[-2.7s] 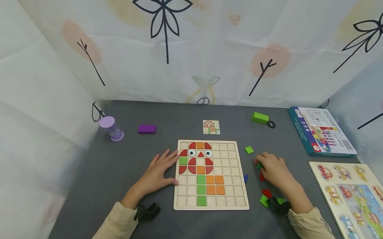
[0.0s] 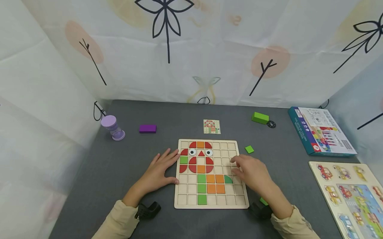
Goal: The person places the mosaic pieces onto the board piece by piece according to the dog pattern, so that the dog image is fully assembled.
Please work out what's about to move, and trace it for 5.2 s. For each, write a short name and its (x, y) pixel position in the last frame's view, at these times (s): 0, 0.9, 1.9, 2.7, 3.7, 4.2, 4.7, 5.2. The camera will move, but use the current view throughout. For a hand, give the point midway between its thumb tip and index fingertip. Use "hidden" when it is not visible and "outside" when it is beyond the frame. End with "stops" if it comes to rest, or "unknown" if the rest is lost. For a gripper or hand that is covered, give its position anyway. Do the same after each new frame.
light green square tile: (250, 149) (243, 154) (230, 189) stops
light green square tile: (281, 200) (281, 200) (281, 200) (282, 201) (232, 201) stops
right hand: (229, 168) (239, 157) (227, 192) (273, 202) (227, 204) (227, 203) (261, 177) (260, 176)

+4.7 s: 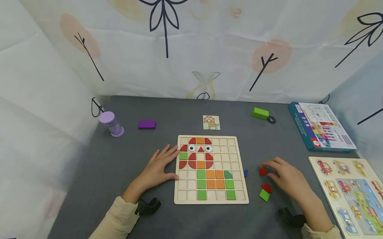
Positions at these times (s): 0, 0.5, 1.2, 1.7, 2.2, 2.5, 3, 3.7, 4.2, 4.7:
red quarter-circle tile: (263, 171) (264, 168) (267, 168) (228, 148) (217, 148) stops
light green square tile: (264, 195) (264, 195) (264, 195) (264, 195) (264, 195) (264, 195) (264, 195) (265, 195) (260, 195) (252, 185)
right hand: (261, 173) (260, 172) (262, 170) (223, 152) (211, 150) (215, 152) (257, 173) (262, 193) (257, 197) (247, 187)

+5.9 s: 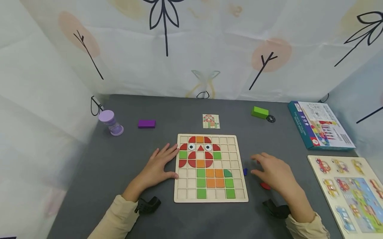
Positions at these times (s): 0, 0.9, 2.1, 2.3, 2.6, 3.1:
red quarter-circle tile: (265, 186) (255, 174) (218, 163) stops
right hand: (247, 168) (252, 178) (237, 161) (245, 165) (244, 173) (240, 170)

